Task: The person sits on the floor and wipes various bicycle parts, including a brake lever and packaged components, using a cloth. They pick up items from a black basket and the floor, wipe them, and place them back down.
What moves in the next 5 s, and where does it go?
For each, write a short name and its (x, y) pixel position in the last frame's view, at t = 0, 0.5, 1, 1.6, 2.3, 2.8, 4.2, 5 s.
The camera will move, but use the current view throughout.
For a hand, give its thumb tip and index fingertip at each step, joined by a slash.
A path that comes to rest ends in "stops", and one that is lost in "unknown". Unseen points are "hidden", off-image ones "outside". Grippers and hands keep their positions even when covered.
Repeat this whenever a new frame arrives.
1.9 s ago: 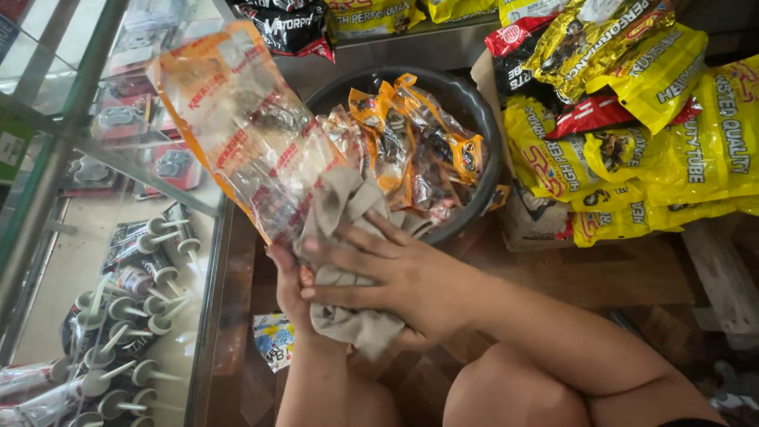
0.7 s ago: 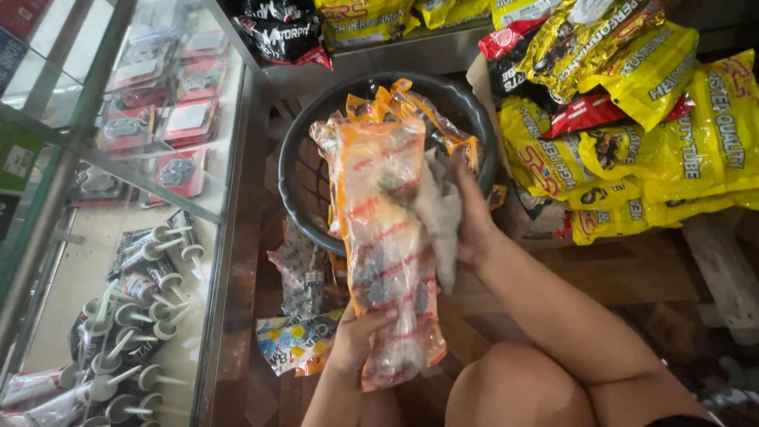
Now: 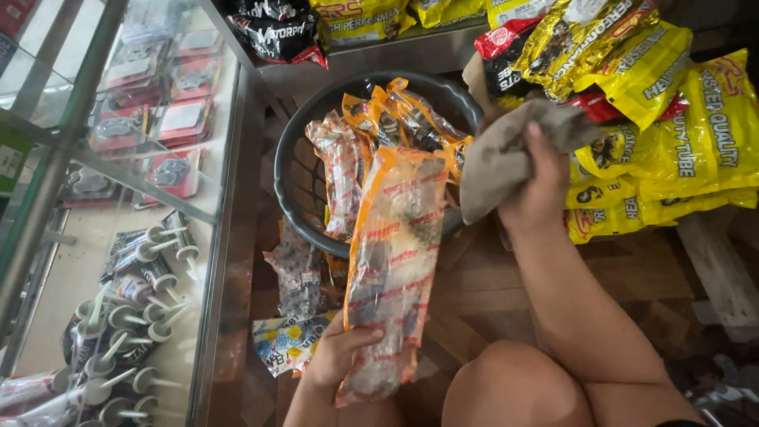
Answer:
gray-beige wiping cloth: (510, 154) (426, 225) (450, 191) (438, 226) (467, 189) (500, 185) (605, 157) (477, 176)
orange-edged clear parts packet: (391, 273) (400, 324) (272, 310) (349, 282) (383, 289) stops
orange and clear brake lever packet: (339, 172) (339, 172) (339, 172) (339, 172) (339, 172) (347, 167) (389, 134) (377, 223)
left hand: (378, 338)/(391, 305) (388, 357)/(404, 342) (287, 357)/(280, 331) (381, 296)/(354, 276) (350, 227)/(338, 205) (362, 203)/(343, 203) (363, 214)/(356, 195) (369, 271)/(356, 265)
right hand: (527, 138)/(529, 107) (433, 200)/(431, 171) (467, 153)/(468, 149) (432, 191)/(434, 183) (479, 147)/(470, 151) (480, 183)/(497, 187) (608, 128)/(577, 156) (479, 155)/(478, 160)

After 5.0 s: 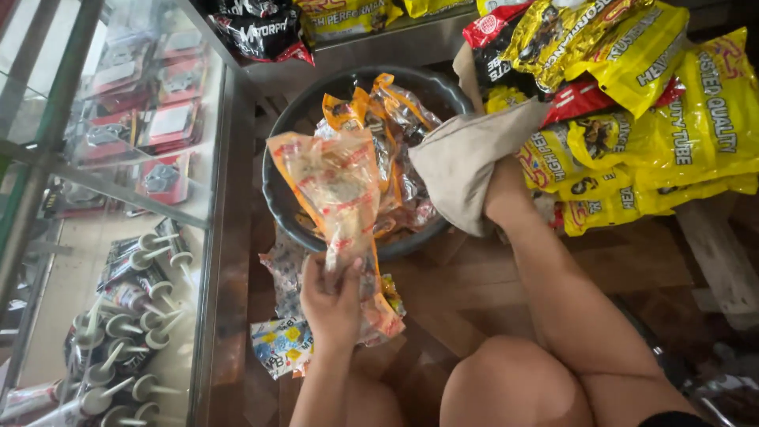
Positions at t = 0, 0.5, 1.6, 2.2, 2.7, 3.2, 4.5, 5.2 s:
gray-beige wiping cloth: (468, 160) (443, 180) (389, 234) (148, 253) (344, 223) (353, 197) (330, 189) (322, 203)
orange and clear brake lever packet: (344, 219) (346, 234) (425, 223) (417, 257) (413, 233) (414, 249) (399, 240) (374, 215)
left hand: (356, 266)/(342, 260) (360, 258)/(345, 247) (344, 240)/(380, 240) (200, 289)/(202, 270) (361, 202)/(349, 182) (377, 202)/(355, 182) (331, 191)/(346, 192) (336, 193)/(348, 193)
right hand: (470, 137)/(470, 143) (449, 151)/(455, 133) (413, 189)/(404, 198) (400, 206)/(401, 209) (402, 208)/(400, 198) (389, 221)/(388, 198) (446, 231)/(416, 231) (419, 262)/(409, 212)

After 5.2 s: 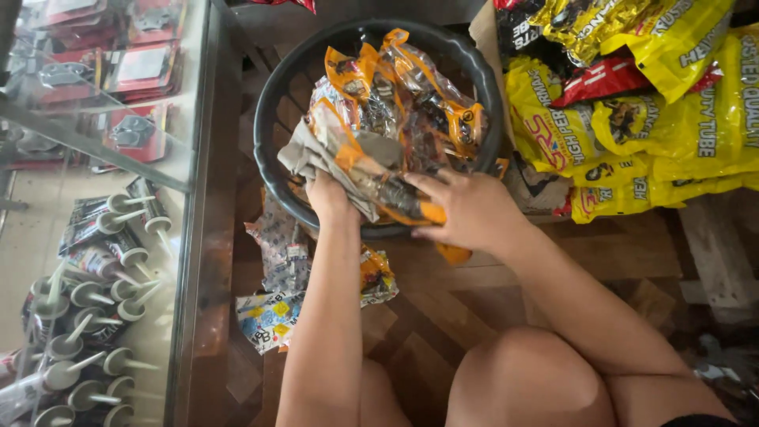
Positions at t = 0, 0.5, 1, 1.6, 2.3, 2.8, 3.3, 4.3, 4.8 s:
gray-beige wiping cloth: (314, 160) (313, 142) (359, 163) (339, 179) (354, 184) (355, 181) (360, 177) (339, 152) (359, 145)
orange and clear brake lever packet: (379, 180) (365, 175) (364, 107) (363, 118) (392, 138) (392, 134) (397, 133) (390, 121) (418, 108)
left hand: (332, 150)/(344, 152) (333, 157)/(343, 158) (379, 191)/(370, 170) (361, 189)/(360, 181) (369, 192)/(371, 188) (373, 186)/(372, 183) (377, 179)/(375, 183) (361, 166)/(357, 156) (372, 165)/(371, 150)
right hand: (422, 236)/(415, 180) (413, 215)/(416, 190) (404, 180)/(410, 156) (389, 166)/(391, 127) (417, 135)/(409, 128) (416, 134)/(409, 133) (413, 151)/(404, 130) (421, 95)/(419, 94) (455, 102)/(455, 103)

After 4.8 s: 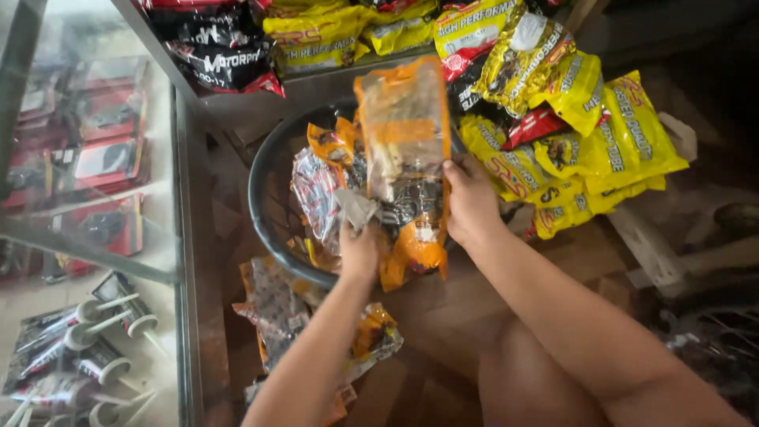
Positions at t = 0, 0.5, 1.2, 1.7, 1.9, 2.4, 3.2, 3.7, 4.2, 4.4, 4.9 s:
gray-beige wiping cloth: (356, 209) (303, 209) (260, 221) (344, 200) (306, 229) (372, 261) (289, 217) (407, 301) (375, 272) (350, 261) (325, 242)
orange and clear brake lever packet: (407, 172) (354, 217) (313, 209) (340, 243) (334, 212) (398, 227) (396, 248) (439, 217) (439, 185) (421, 173) (481, 158)
left hand: (370, 224)/(365, 212) (328, 225)/(319, 207) (285, 218)/(295, 208) (304, 219)/(303, 208) (323, 226)/(315, 215) (396, 259)/(391, 252) (336, 265)/(335, 253) (421, 307)/(420, 290) (384, 284)/(389, 274) (357, 263)/(363, 262) (302, 225)/(309, 220)
right hand: (441, 164)/(440, 165) (399, 217)/(396, 214) (359, 254)/(366, 235) (396, 233)/(398, 224) (405, 228)/(410, 223) (417, 229)/(418, 220) (410, 250)/(403, 232) (485, 188)/(466, 194) (434, 193)/(454, 159) (407, 212)/(420, 171) (455, 171)/(466, 158)

